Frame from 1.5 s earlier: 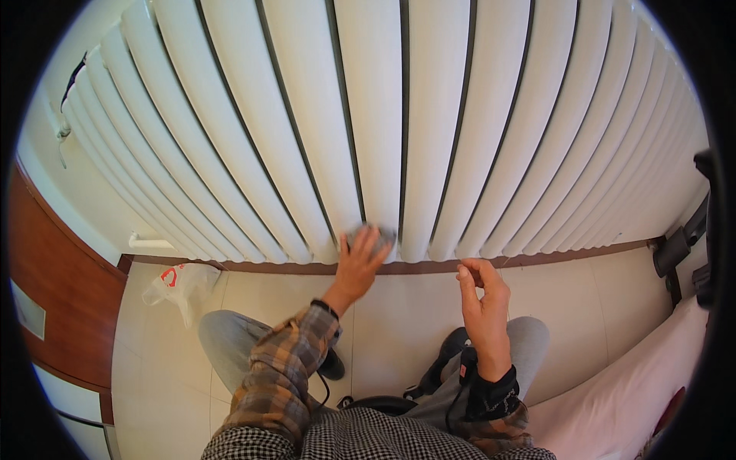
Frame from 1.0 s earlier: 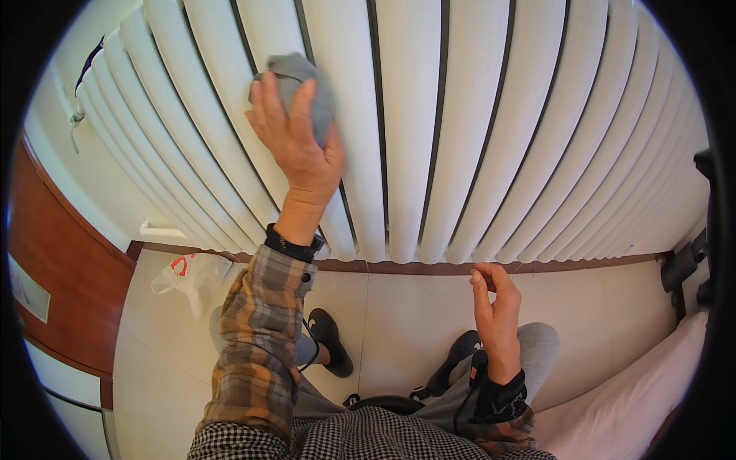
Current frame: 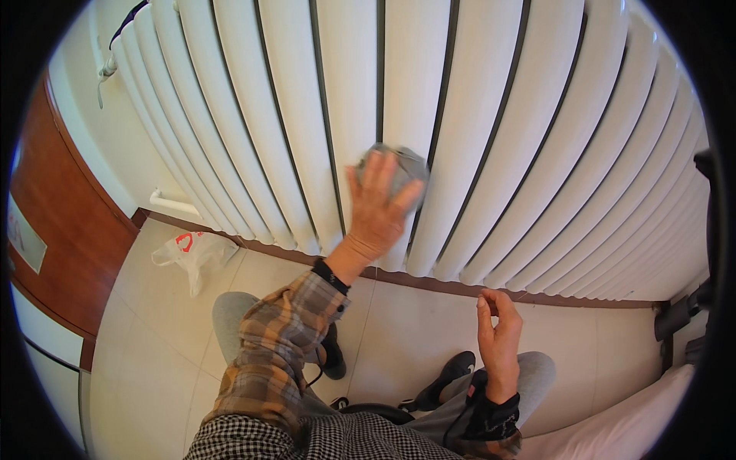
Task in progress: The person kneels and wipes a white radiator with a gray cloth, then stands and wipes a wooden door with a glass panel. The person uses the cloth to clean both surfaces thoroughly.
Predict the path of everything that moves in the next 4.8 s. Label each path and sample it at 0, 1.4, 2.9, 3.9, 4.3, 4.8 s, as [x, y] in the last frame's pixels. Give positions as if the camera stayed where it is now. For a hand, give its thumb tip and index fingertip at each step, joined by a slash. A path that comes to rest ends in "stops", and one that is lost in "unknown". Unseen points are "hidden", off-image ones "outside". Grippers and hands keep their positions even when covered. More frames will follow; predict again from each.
gray cloth: [393, 176] [308, 243] [277, 110] outside [361, 73] [312, 83]
left hand: [390, 197]/[407, 176] [322, 252]/[304, 237] [301, 113]/[269, 99] outside [360, 101]/[391, 85] [332, 109]/[354, 80]
right hand: [483, 301]/[486, 293] [470, 308]/[473, 298] [470, 314]/[476, 303] [451, 314]/[456, 305] [446, 314]/[452, 304] [409, 321]/[413, 306]

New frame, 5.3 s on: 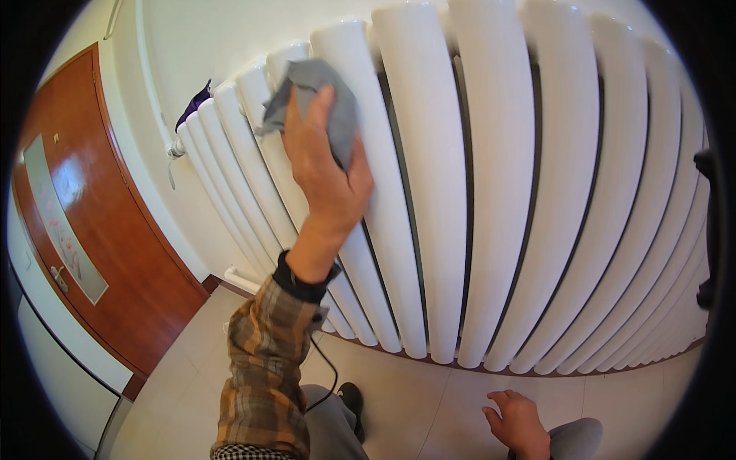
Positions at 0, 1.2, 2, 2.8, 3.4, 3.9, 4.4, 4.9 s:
gray cloth: [314, 109] [281, 145] [258, 120] [219, 129] [217, 144] [243, 145] [245, 179] [263, 180]
left hand: [345, 132]/[322, 91] [309, 177]/[293, 133] [294, 155]/[266, 116] [249, 140]/[219, 115] [236, 152]/[220, 135] [257, 164]/[239, 139] [257, 203]/[255, 176] [275, 208]/[277, 185]
right hand: [485, 412]/[491, 399] [440, 435]/[453, 422] [425, 416]/[438, 410] [353, 369]/[362, 357] [352, 382]/[358, 371] [370, 377]/[379, 369] [372, 381]/[380, 372] [373, 383]/[384, 377]

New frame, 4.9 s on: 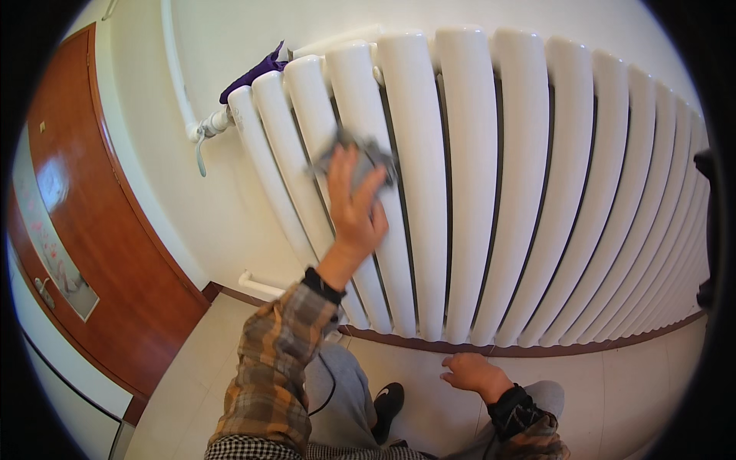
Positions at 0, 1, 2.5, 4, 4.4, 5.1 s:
gray cloth: [354, 164] [266, 164] [365, 322] [364, 131] [430, 290] [426, 322]
left hand: [362, 198]/[378, 171] [289, 194]/[280, 164] [375, 322]/[350, 317] [387, 157]/[381, 116] [431, 307]/[454, 299] [426, 338]/[441, 326]
right hand: [441, 377]/[449, 370] [439, 381]/[445, 373] [439, 389]/[445, 380] [431, 389]/[439, 380] [433, 391]/[437, 380] [448, 394]/[451, 384]

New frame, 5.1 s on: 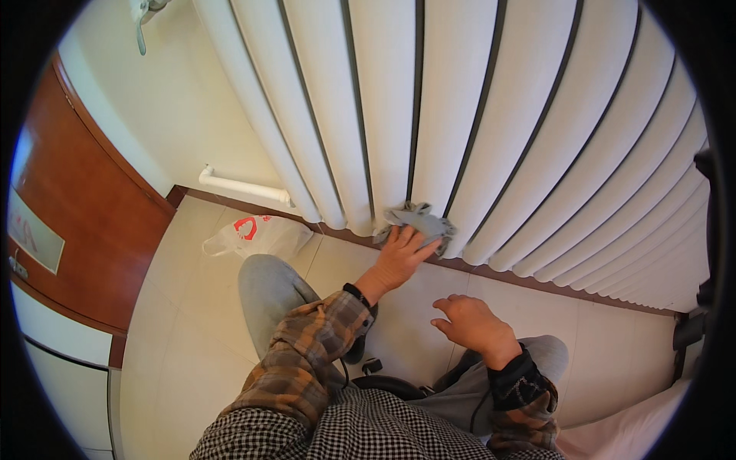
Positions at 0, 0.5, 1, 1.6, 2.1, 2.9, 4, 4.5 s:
gray cloth: [414, 228] [335, 222] [448, 258] [472, 262] [413, 233] [356, 314] [265, 238] [279, 194]
left hand: [412, 247]/[431, 236] [348, 227]/[320, 216] [449, 265]/[436, 243] [473, 270]/[469, 245] [413, 253]/[401, 198] [362, 369]/[356, 299] [136, 322]/[135, 306] [137, 300]/[146, 297]
right hand: [435, 322]/[439, 310] [438, 323]/[442, 309] [449, 323]/[450, 309] [467, 323]/[470, 308] [447, 278]/[452, 251] [348, 355]/[376, 294] [263, 234]/[264, 204] [281, 193]/[272, 177]

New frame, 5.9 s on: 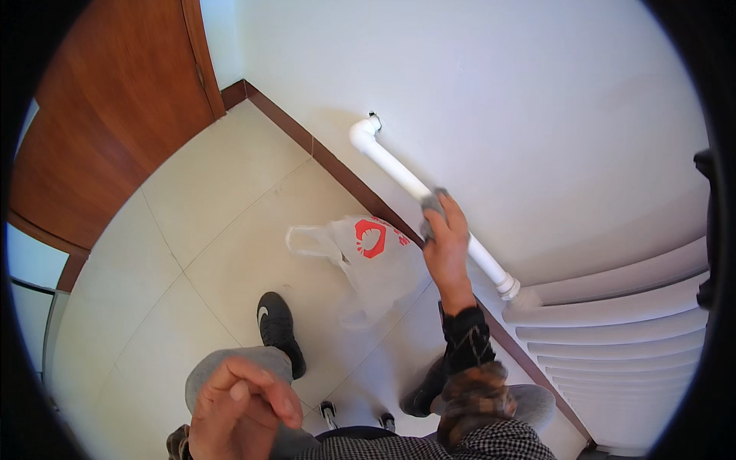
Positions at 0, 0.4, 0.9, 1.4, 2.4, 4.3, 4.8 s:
gray cloth: [434, 213] [423, 202] [455, 313] [538, 371] [383, 369] hidden hidden
left hand: [227, 373]/[258, 377] [244, 355]/[280, 346] [278, 321]/[310, 308] [496, 402]/[484, 307] [384, 371]/[384, 326] unknown
right hand: [435, 228]/[427, 211] [428, 216]/[425, 199] [463, 306]/[466, 286] [546, 372]/[507, 351] [415, 383]/[398, 373] unknown

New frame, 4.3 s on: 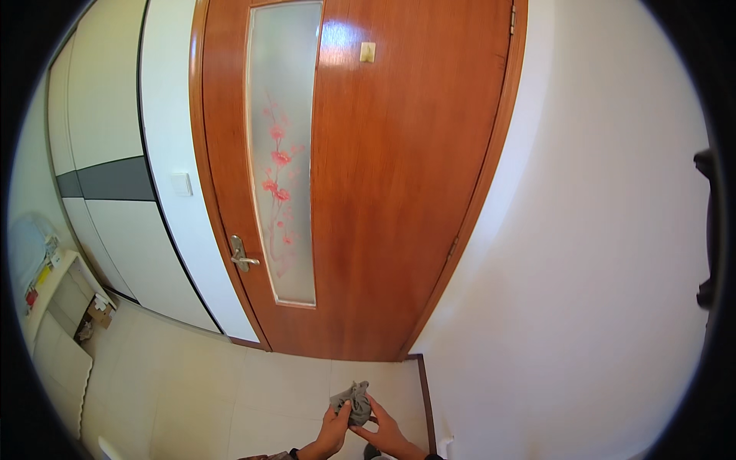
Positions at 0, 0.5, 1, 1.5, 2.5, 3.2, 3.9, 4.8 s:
gray cloth: [353, 404] [406, 306] [477, 160] [466, 93] outside [492, 83] outside outside
left hand: [346, 401]/[351, 394] [395, 326]/[391, 307] [368, 236]/[357, 213] [371, 234]/[362, 215] [372, 239]/[368, 217] [371, 239]/[367, 218] [374, 240]/[369, 219] [378, 240]/[373, 222]
right hand: [352, 426]/[366, 394] [406, 312]/[417, 294] [469, 174]/[483, 157] [464, 104]/[460, 85] [449, 3]/outside [484, 96]/[486, 75] [456, 11]/outside [441, 4]/outside

